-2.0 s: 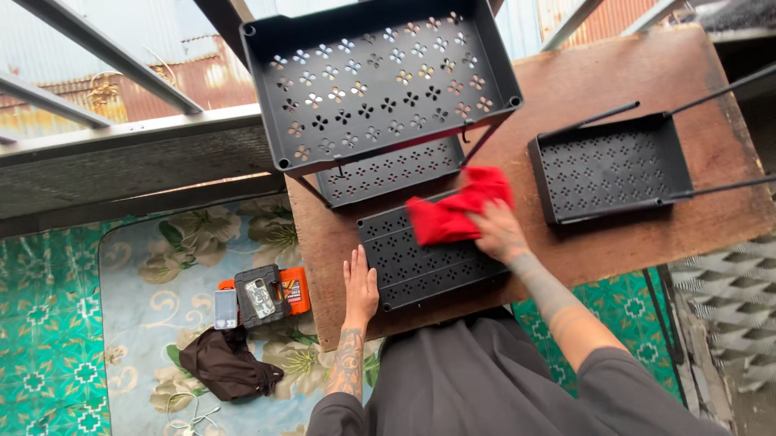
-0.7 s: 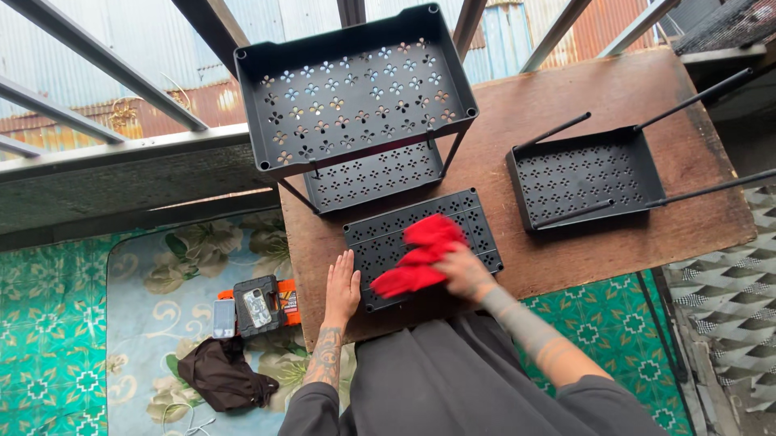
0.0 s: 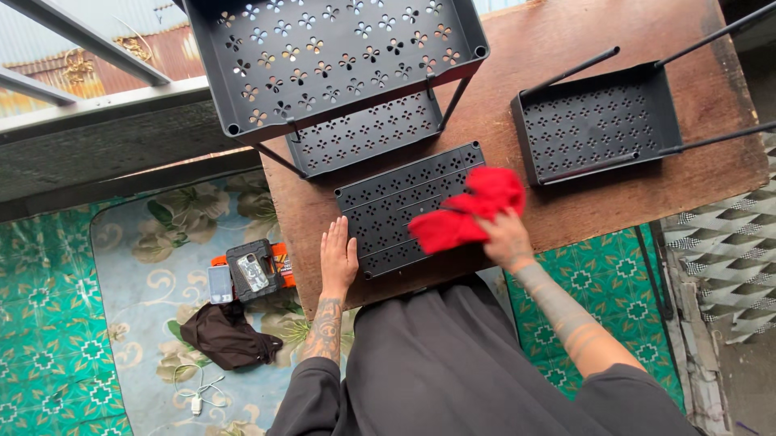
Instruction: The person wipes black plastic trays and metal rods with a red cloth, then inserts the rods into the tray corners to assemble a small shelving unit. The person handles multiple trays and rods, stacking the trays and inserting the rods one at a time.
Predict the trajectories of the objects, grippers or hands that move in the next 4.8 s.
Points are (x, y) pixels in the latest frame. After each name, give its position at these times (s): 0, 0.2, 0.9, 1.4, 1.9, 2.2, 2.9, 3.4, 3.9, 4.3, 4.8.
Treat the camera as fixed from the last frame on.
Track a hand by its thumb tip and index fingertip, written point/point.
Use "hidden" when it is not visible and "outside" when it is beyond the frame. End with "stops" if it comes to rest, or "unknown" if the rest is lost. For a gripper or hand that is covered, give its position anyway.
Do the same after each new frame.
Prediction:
red cloth: (468, 211) (438, 212) (393, 238) (437, 191) (471, 152) (365, 192) (360, 211) (395, 229) (435, 220) (454, 193) (385, 202)
black perforated plastic tray: (415, 210) (420, 209) (426, 202) (423, 207) (417, 215) (432, 212) (427, 210) (425, 211) (418, 211) (415, 221) (424, 218)
right hand: (486, 237)/(473, 213) (436, 250)/(430, 241) (404, 271)/(381, 253) (439, 223)/(431, 200) (472, 169)/(472, 153) (361, 229)/(350, 200) (376, 244)/(358, 222) (407, 265)/(386, 244) (441, 247)/(426, 222) (474, 205)/(463, 181) (412, 215)/(396, 203)

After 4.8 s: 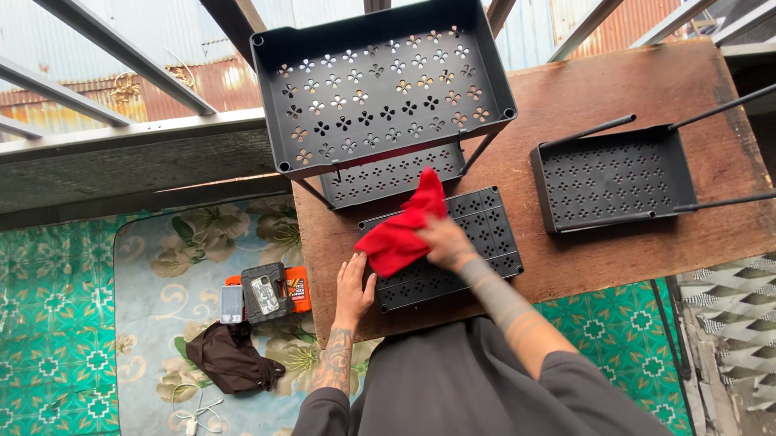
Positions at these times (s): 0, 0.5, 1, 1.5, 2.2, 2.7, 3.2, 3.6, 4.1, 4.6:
red cloth: (403, 230) (398, 214) (488, 219) (381, 255) (340, 252) (332, 248) stops
black perforated plastic tray: (441, 248) (451, 243) (434, 248) (440, 249) (440, 249) (434, 238) (440, 237) (447, 250) (518, 234) (525, 282)
left hand: (375, 274)/(364, 251) (377, 275)/(369, 250) (375, 275)/(366, 251) (358, 278)/(349, 255) (331, 267)/(305, 248) (384, 268)/(366, 239) (412, 264)/(379, 242) (409, 266)/(373, 259) (473, 260)/(433, 252) (508, 294)/(466, 269)
right hand: (429, 245)/(414, 232) (384, 244)/(378, 216) (496, 235)/(487, 212) (393, 264)/(380, 250) (399, 257)/(398, 242) (507, 231)/(515, 219) (503, 237)/(526, 221) (521, 241)/(529, 234) (625, 246)/(608, 181) (543, 349)/(499, 280)

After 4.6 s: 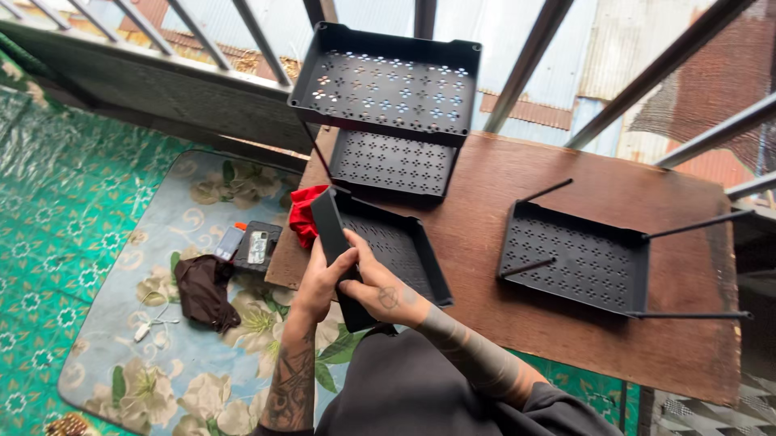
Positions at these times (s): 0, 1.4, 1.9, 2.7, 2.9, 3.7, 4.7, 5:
black perforated plastic tray: (378, 257) (385, 219) (601, 210) (664, 233) (658, 231) (659, 227) stops
left hand: (352, 250)/(343, 228) (279, 189)/(305, 183) (474, 164)/(497, 158) (546, 177)/(545, 168) (549, 171)/(549, 163) (552, 161)/(555, 152) stops
right hand: (344, 287)/(342, 227) (506, 219)/(510, 207) (740, 218)/(736, 203) outside outside/(772, 246) outside/(775, 233) stops

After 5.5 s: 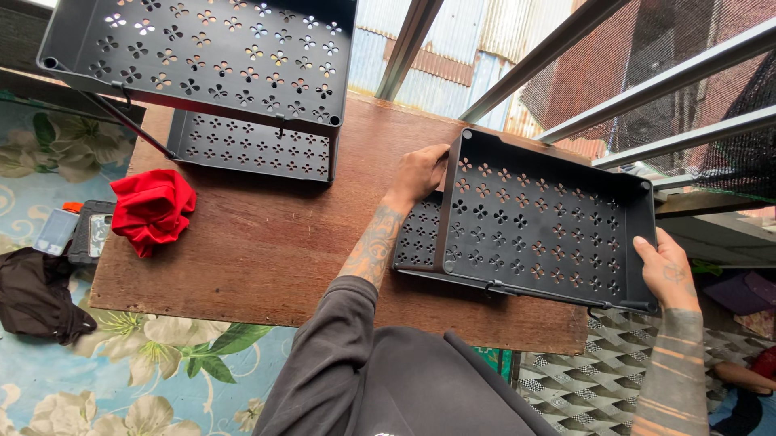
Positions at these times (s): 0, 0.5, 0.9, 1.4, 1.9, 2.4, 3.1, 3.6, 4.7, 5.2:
black perforated plastic tray: (548, 223) (545, 229) (544, 224) (545, 220) (547, 222) (546, 224) (550, 231) (576, 243) (572, 237) (534, 230)
left hand: (448, 158)/(451, 151) (449, 168)/(448, 151) (419, 271)/(439, 246) (435, 280)/(441, 268) (440, 283)/(445, 272) (441, 282)/(445, 274) (522, 331)/(554, 323) (610, 322)/(630, 304) (620, 271)/(649, 245) (591, 188)/(604, 179)
right hand: (639, 239)/(634, 234) (631, 242)/(626, 236) (634, 238)/(631, 229) (631, 235)/(628, 224) (636, 234)/(632, 225) (631, 238)/(629, 227) (636, 251)/(627, 233) (577, 308)/(589, 293) (605, 256)/(613, 233) (588, 204)/(581, 195)

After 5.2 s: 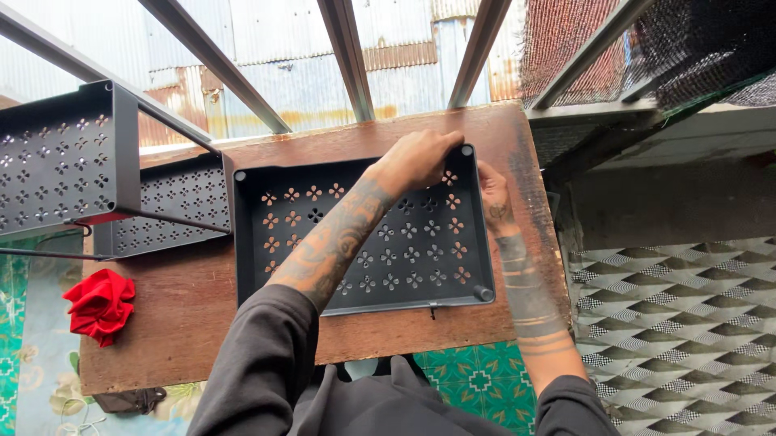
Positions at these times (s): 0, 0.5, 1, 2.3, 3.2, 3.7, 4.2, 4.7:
black perforated plastic tray: (361, 236) (366, 231) (364, 232) (376, 226) (380, 232) (371, 237) stops
left hand: (440, 159)/(454, 142) (443, 166)/(460, 143) (441, 163)/(457, 144) (274, 152)/(290, 162) (273, 161)/(283, 176) (248, 171)/(257, 154) (259, 305)/(267, 266) (257, 307)/(268, 271)
right hand: (461, 173)/(456, 164) (463, 169)/(461, 156) (474, 162)/(457, 151) (492, 136)/(467, 144) (489, 135)/(485, 150) (517, 170)/(509, 157) (504, 271)/(493, 248) (498, 282)/(492, 246)

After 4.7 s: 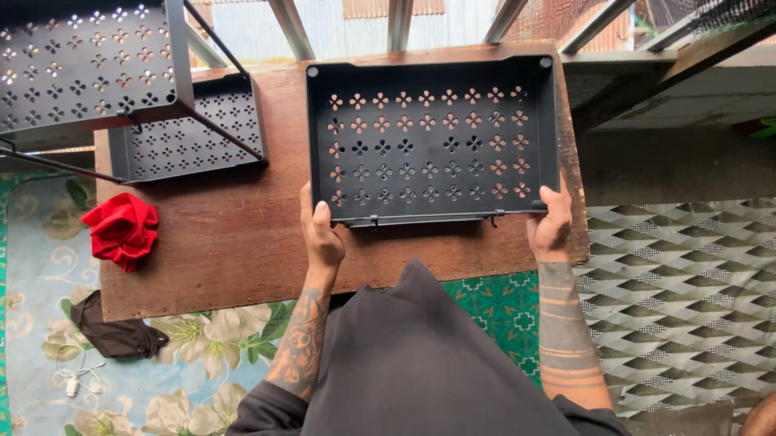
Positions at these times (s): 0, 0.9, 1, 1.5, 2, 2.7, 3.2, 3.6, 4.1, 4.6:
black perforated plastic tray: (433, 143) (433, 132) (427, 132) (425, 132) (438, 147) (392, 141) (399, 139) (405, 142) (418, 137) (418, 137)
left hand: (320, 203)/(324, 173) (305, 53)/(326, 60) (304, 44)/(328, 65) (298, 44)/(321, 64) (312, 26)/(317, 7) (489, 50)/(502, 39) (490, 56)/(502, 38) (460, 40)/outside (299, 49)/(314, 61) (300, 42)/(319, 61)
right hand: (549, 189)/(541, 158) (547, 26)/(525, 41) (532, 26)/(524, 52) (535, 30)/(533, 61) (535, 80)/(529, 68) (508, 70)/(500, 60) (516, 58)/(509, 47) (521, 39)/(497, 51) (527, 37)/(511, 51) (534, 40)/(517, 61)

